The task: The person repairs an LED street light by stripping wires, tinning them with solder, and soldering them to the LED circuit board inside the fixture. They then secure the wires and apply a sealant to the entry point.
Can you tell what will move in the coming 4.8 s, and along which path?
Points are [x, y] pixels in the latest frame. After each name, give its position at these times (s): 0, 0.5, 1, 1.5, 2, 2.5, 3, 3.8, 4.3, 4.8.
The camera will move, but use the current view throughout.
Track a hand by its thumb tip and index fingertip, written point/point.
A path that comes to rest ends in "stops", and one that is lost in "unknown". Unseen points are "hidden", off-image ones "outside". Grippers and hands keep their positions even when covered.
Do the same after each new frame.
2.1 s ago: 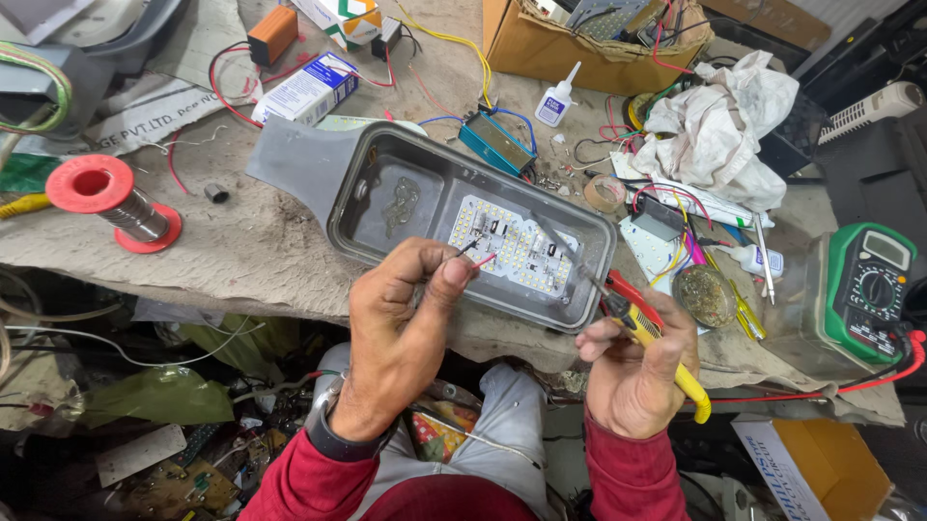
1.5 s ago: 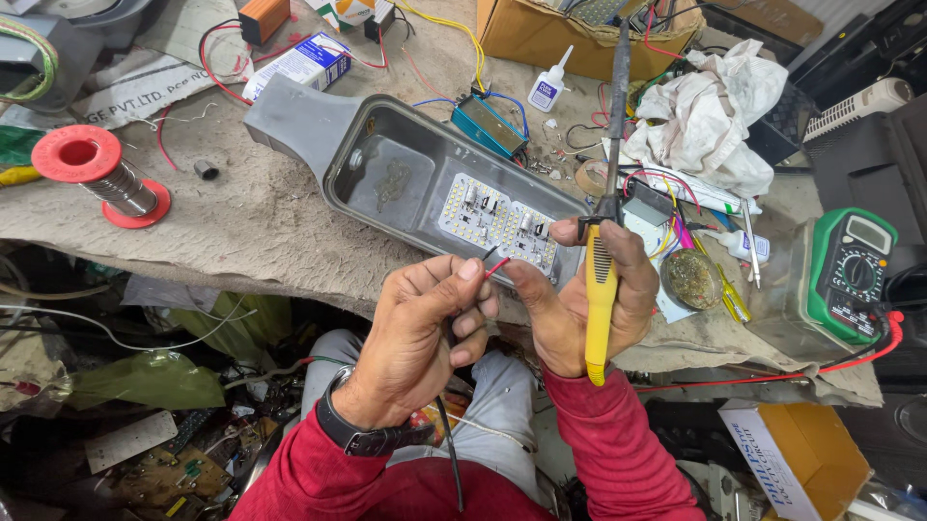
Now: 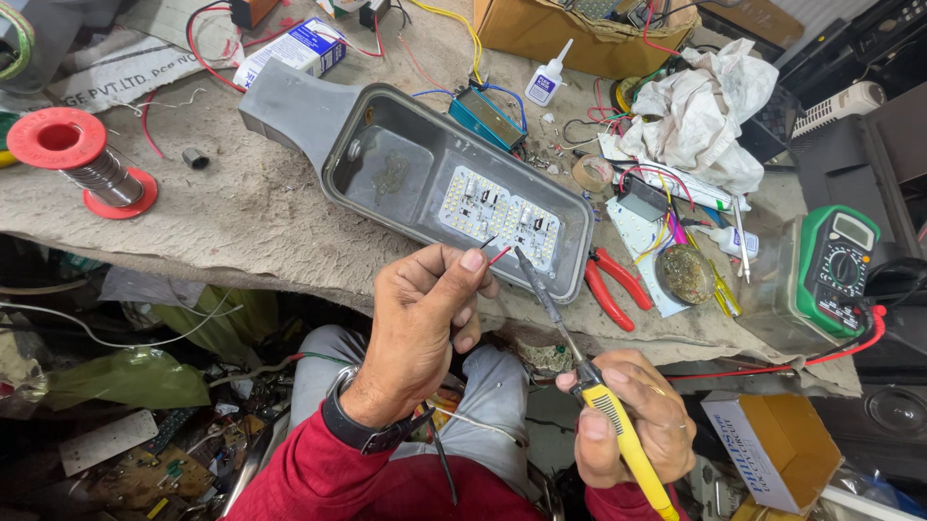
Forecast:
yellow soldering iron: [594, 384] [594, 386] [659, 404] [850, 503] [825, 481] [822, 476] [805, 476] [804, 469] [671, 446] [641, 408]
black cable with red and black leads: [442, 340] [442, 344] [456, 350] [503, 291] [539, 247] [531, 244] [523, 252] [555, 303] [379, 378] [371, 344]
left hand: [473, 255]/[482, 284] [477, 258]/[487, 287] [497, 263]/[503, 292] [712, 274]/[674, 276] [694, 273]/[685, 265] [687, 287]/[686, 284] [689, 286]/[690, 277] [725, 294]/[699, 285] [474, 332]/[470, 325] [483, 303]/[487, 289]
right hand: [594, 408]/[619, 371] [588, 408]/[614, 371] [654, 430]/[692, 393] outside/[878, 510] [830, 510]/[850, 494] [834, 508]/[851, 491] [816, 501]/[835, 481] [821, 501]/[827, 475] [683, 473]/[708, 434] [647, 437]/[663, 392]

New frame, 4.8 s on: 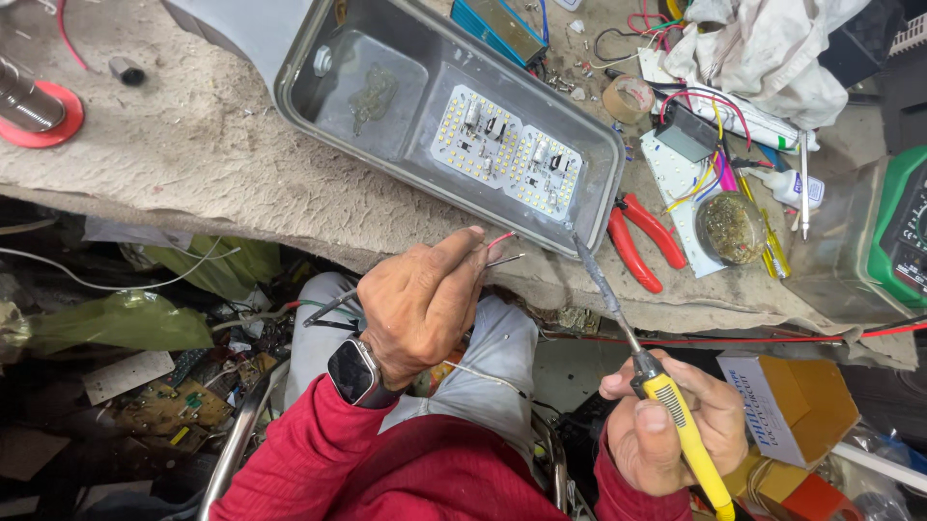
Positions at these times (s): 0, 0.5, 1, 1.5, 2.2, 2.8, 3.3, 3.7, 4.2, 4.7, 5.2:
yellow soldering iron: [652, 376] [628, 373] [607, 361] [617, 359] [644, 349] [692, 314] [589, 248] [549, 339] [580, 325] [586, 318] [563, 294]
black cable with red and black leads: [336, 304] [343, 299] [335, 297] [332, 293] [340, 299] [458, 179] [422, 172] [431, 187] stops
gray LED street light fixture: [426, 113] [426, 113] [426, 113] [426, 113] [426, 113] [426, 113] [408, 103] [392, 146] stops
left hand: [473, 255]/[476, 241] [483, 249]/[485, 240] [484, 249]/[480, 238] [480, 251]/[477, 238] [477, 243]/[472, 239] [470, 183]/[454, 172] [426, 179]/[413, 166] [424, 208]/[415, 190] [421, 199]/[412, 187] [414, 207]/[414, 188] [410, 214]/[415, 192]
right hand: [655, 409]/[680, 360] [628, 397]/[656, 354] [612, 382]/[636, 345] [622, 380]/[648, 336] [649, 379]/[679, 337] [691, 342]/[722, 305] [537, 249]/[581, 233] [482, 328]/[539, 346] [522, 337]/[587, 322] [571, 357]/[618, 303] [574, 308]/[589, 280]

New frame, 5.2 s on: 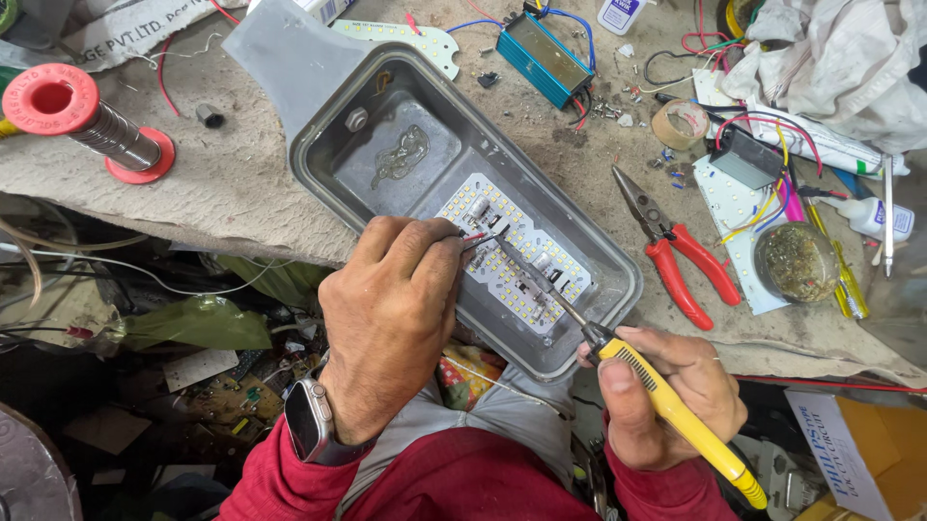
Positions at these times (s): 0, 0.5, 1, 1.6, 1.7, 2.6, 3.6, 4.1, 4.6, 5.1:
yellow soldering iron: [608, 347] [597, 339] [593, 343] [648, 362] [681, 340] [637, 293] [639, 381] [600, 362] [587, 348] [580, 344]
left hand: [455, 263]/[461, 243] [447, 269]/[458, 243] [445, 269]/[455, 243] [446, 270]/[456, 244] [446, 268]/[457, 242] [457, 255]/[458, 234] [464, 240]/[453, 237] [461, 247]/[451, 247] [457, 247]/[443, 263] [454, 245]/[437, 262]
right hand: [621, 365]/[637, 333] [604, 351]/[625, 326] [597, 353]/[623, 325] [665, 382]/[698, 344] [688, 391]/[728, 334] [591, 325]/[653, 286] [641, 418]/[682, 365] [614, 390]/[636, 335] [598, 371]/[629, 327] [592, 357]/[616, 326]

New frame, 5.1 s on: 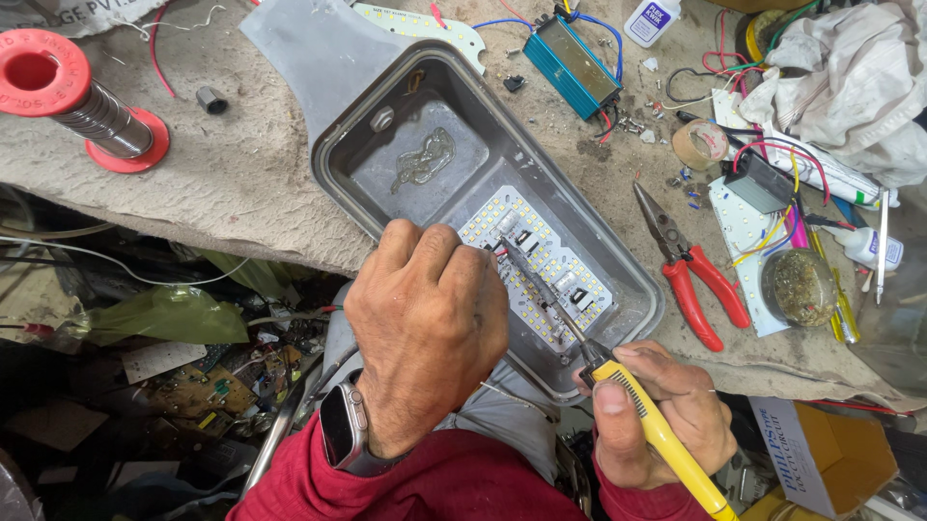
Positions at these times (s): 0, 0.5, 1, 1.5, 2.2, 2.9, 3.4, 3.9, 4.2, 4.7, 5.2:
yellow soldering iron: [604, 366] [609, 366] [680, 364] [652, 300] [659, 296] [698, 330] outside outside hidden hidden hidden
black cable with red and black leads: [495, 250] [493, 249] [493, 252] [493, 263] [410, 330] [471, 206] [432, 176] [395, 149] [375, 133] [632, 118] [690, 240]
left hand: [486, 264]/[471, 284] [484, 266]/[472, 279] [483, 268]/[469, 283] [481, 275]/[472, 287] [421, 345]/[393, 305] [415, 147]/[450, 124] unknown
right hand: [618, 381]/[639, 349] [623, 389]/[649, 352] [695, 414]/[728, 362] [610, 328]/[666, 283] [619, 326]/[664, 287] [647, 351]/[709, 306] outside [868, 490]/[825, 468] [837, 459]/[790, 432] outside [617, 36]/[596, 6]

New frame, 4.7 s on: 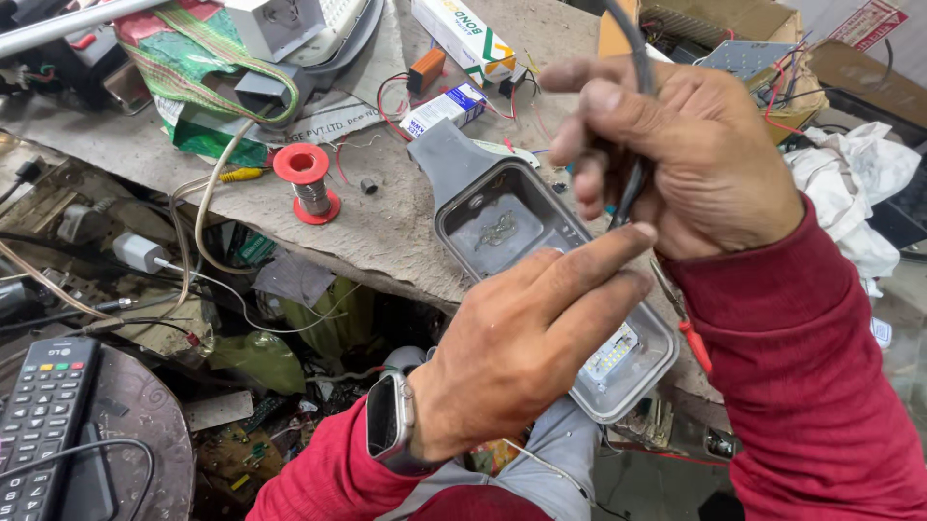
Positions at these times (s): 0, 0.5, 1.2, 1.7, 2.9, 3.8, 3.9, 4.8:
black cable with red and black leads: [632, 188] [686, 290] [622, 278] [673, 254] [644, 254] [639, 253] [640, 248] [637, 244]
gray LED street light fixture: [529, 260] [529, 260] [543, 258] [546, 273] [555, 282] stops
left hand: [593, 329]/[632, 277] [467, 234]/[431, 197] [487, 289]/[440, 244] [436, 300]/[366, 232] [453, 300]/[448, 220] [460, 304]/[452, 220] stops
right hand: [629, 83]/[567, 84] [630, 163]/[617, 147] [600, 171]/[588, 156] [542, 268]/[533, 257] [534, 284]/[529, 265] [502, 289]/[525, 288] stops

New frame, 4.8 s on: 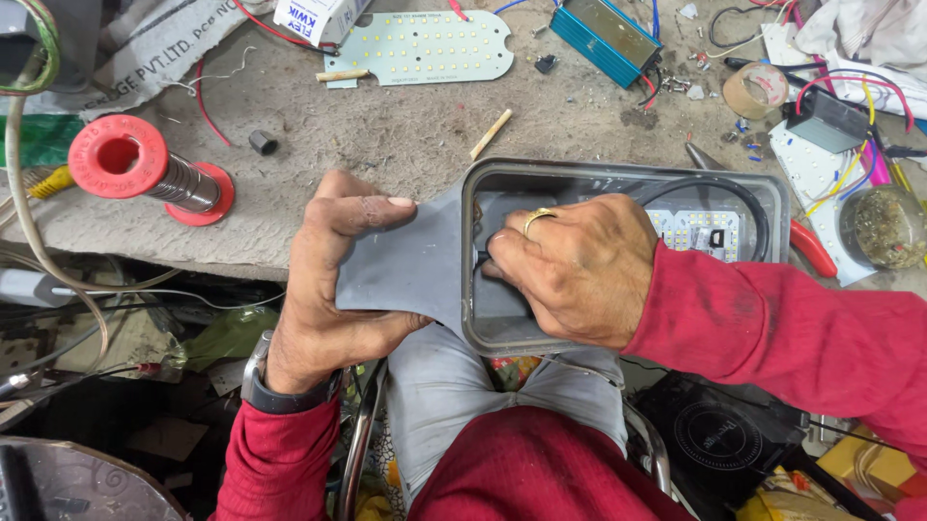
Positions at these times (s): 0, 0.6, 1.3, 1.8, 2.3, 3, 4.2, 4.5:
black cable with red and black leads: [688, 181] [681, 179] [674, 178] [669, 185] [633, 187] [592, 188] [717, 175] [711, 172]
gray LED street light fixture: [569, 256] [569, 257] [571, 259] [571, 288] [672, 306] [580, 267] [585, 238] [582, 238]
left hand: [445, 311]/[401, 208] [447, 311]/[401, 210] [445, 313]/[395, 215] [467, 385]/[282, 227] [427, 418]/[266, 354] [399, 343]/[302, 222] [385, 186]/[401, 183] [392, 191]/[401, 185]
right hand: [490, 280]/[521, 268] [492, 279]/[521, 270] [491, 279]/[515, 272] [550, 293]/[546, 263] [589, 333]/[590, 293] [575, 266]/[566, 250] [530, 255]/[545, 240] [528, 264]/[548, 249]

